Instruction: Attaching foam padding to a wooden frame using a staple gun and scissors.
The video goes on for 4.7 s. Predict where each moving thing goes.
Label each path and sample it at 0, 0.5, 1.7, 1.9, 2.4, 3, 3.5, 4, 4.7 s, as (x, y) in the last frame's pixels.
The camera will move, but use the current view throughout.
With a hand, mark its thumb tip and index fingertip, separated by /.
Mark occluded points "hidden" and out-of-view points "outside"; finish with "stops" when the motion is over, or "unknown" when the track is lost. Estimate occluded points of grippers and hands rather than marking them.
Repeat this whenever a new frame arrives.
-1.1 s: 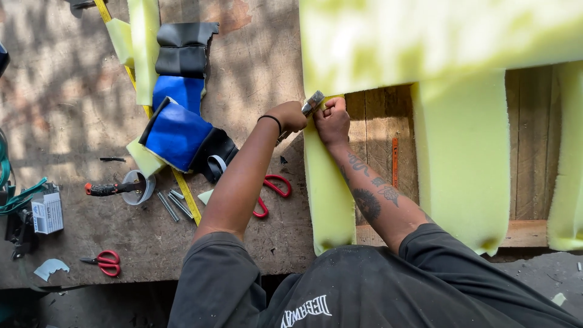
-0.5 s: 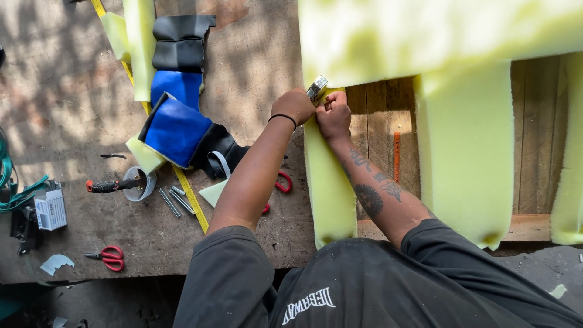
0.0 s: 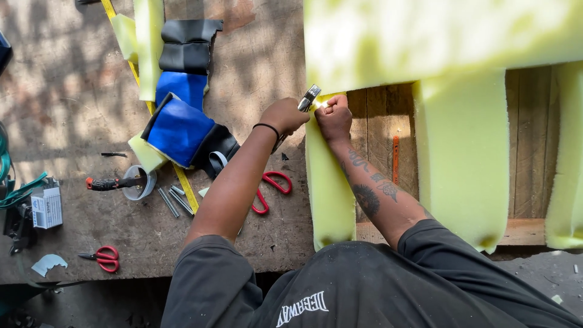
metal staple gun: (301, 108) (309, 101) (261, 135) stops
orange hacksaw blade: (395, 162) (395, 162) (395, 162) (395, 162) (394, 198) (336, 208) (253, 191) (270, 202) (270, 202)
wooden frame with yellow foam padding: (455, 105) (455, 105) (455, 105) (455, 105) (447, 133) (443, 168) (449, 131) (462, 117) (466, 112)
left hand: (303, 120)/(299, 122) (304, 116)/(299, 120) (328, 99)/(326, 97) (317, 94)/(310, 91) (302, 98)/(297, 87) (336, 232)/(339, 211) (272, 205)/(255, 198) (327, 185)/(320, 181) (324, 186)/(317, 181)
right hand: (322, 108)/(330, 104) (322, 109)/(329, 105) (334, 97)/(333, 97) (333, 94)/(334, 94) (382, 194)/(384, 175) (329, 225)/(335, 200) (580, 111)/(582, 106) (567, 69)/(570, 68) outside

